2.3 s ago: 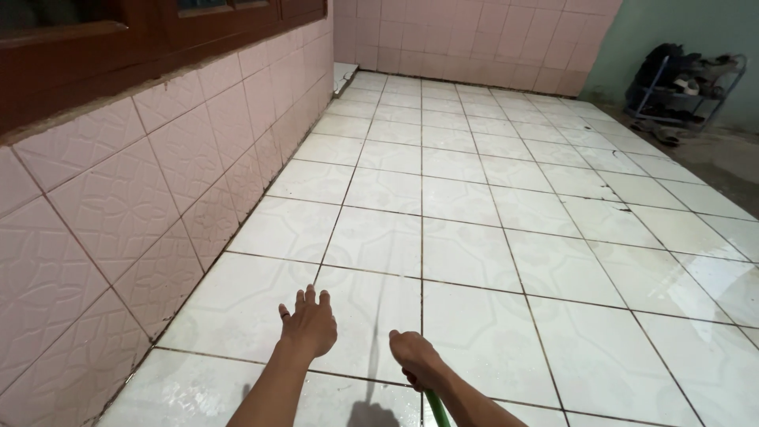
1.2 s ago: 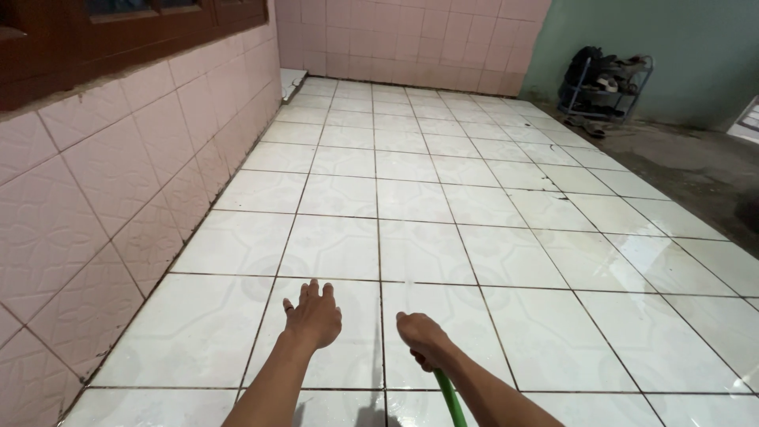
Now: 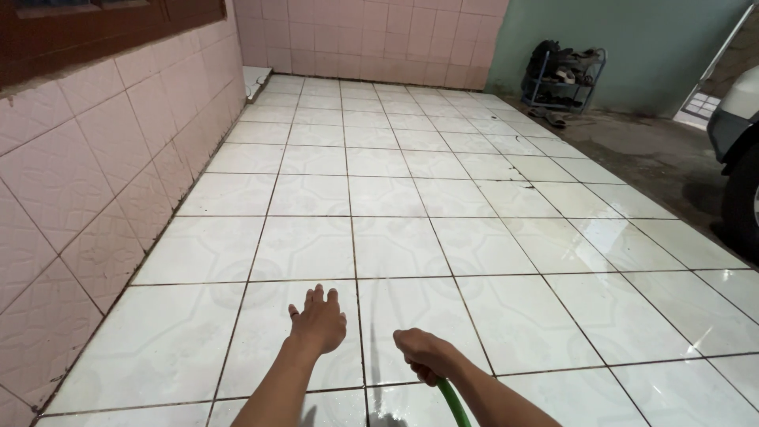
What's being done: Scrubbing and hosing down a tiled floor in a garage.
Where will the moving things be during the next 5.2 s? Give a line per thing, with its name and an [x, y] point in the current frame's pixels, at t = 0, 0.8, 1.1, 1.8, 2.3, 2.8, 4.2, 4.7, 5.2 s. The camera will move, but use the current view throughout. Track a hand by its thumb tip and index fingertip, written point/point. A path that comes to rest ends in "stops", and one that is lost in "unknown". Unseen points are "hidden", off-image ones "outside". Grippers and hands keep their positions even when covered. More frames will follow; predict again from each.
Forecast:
green garden hose: [453, 403] [463, 417] [467, 421] [510, 415] [514, 411] [521, 412] [512, 355] [535, 365] [530, 352]
left hand: [339, 318]/[329, 292] [342, 334]/[332, 311] [347, 340]/[338, 317] [395, 324]/[383, 303] [392, 316]/[379, 295] [406, 302]/[391, 281] [402, 261]/[389, 234] [427, 232]/[410, 199] [442, 221]/[424, 185]
right hand: [404, 343]/[412, 354] [411, 364]/[422, 375] [430, 352]/[437, 374] [464, 328]/[473, 350] [467, 320]/[473, 346] [475, 312]/[484, 340] [490, 273]/[487, 305] [498, 246]/[499, 271] [491, 250]/[496, 273]

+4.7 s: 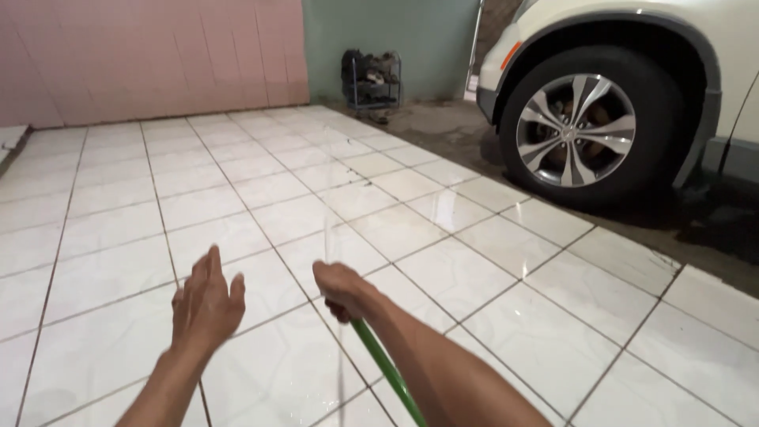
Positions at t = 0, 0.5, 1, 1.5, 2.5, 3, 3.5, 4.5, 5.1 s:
green garden hose: [384, 365] [370, 359] [378, 421] outside [468, 382] [545, 291] [617, 225] [675, 247] [726, 269]
left hand: [239, 277]/[209, 247] [247, 260]/[216, 228] [254, 289]/[227, 259] [291, 352]/[272, 329] [348, 300]/[333, 282] [408, 237]/[391, 227] [483, 184]/[462, 182] [563, 201]/[541, 206] [612, 223]/[589, 226]
right hand: [319, 263]/[326, 288] [305, 273]/[315, 295] [312, 325]/[319, 327] [356, 387]/[366, 394] [403, 295]/[413, 304] [474, 228]/[489, 231] [544, 197]/[563, 194] [609, 234]/[626, 232] [656, 255]/[674, 252]

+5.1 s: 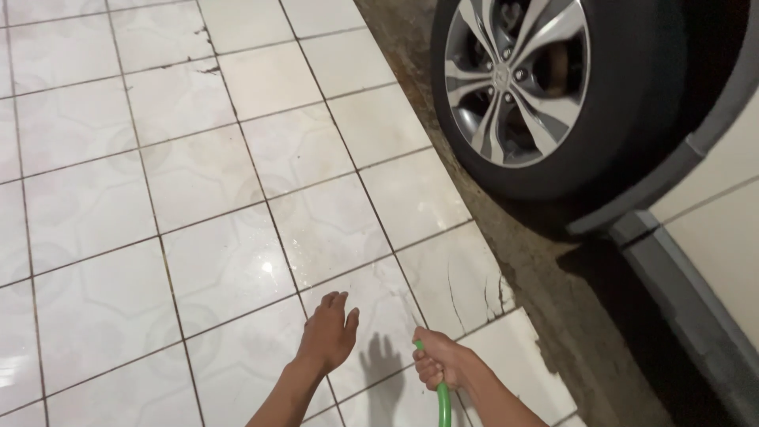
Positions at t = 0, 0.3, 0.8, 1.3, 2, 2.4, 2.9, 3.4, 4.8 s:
green garden hose: [445, 403] outside outside outside outside outside outside outside outside
left hand: [353, 312]/[342, 294] [358, 339]/[349, 318] [362, 393]/[353, 373] [372, 420]/[364, 400] outside outside outside outside outside
right hand: [411, 342]/[426, 352] [433, 357]/[436, 375] [395, 413]/outside outside outside outside outside outside outside

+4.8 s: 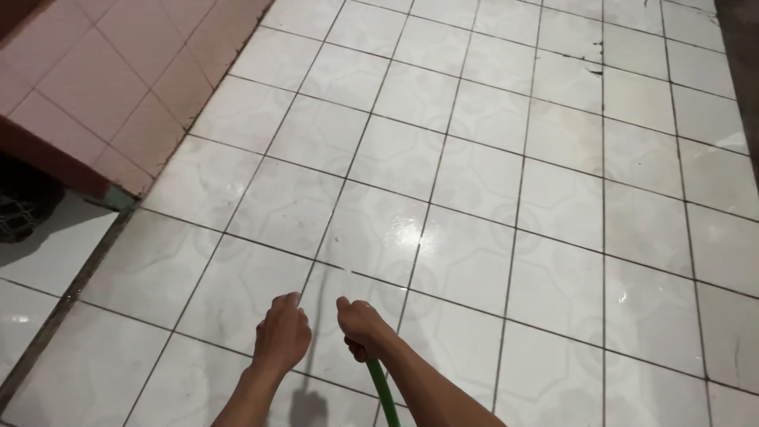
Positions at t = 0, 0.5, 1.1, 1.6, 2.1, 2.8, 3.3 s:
green garden hose: [383, 389] [291, 402] outside outside outside outside outside
left hand: [299, 310]/[294, 294] [226, 325]/[231, 305] [220, 354]/[229, 333] outside/[364, 415] outside outside outside
right hand: [344, 295]/[349, 321] [257, 317]/[265, 338] [298, 346]/[291, 375] outside outside outside outside

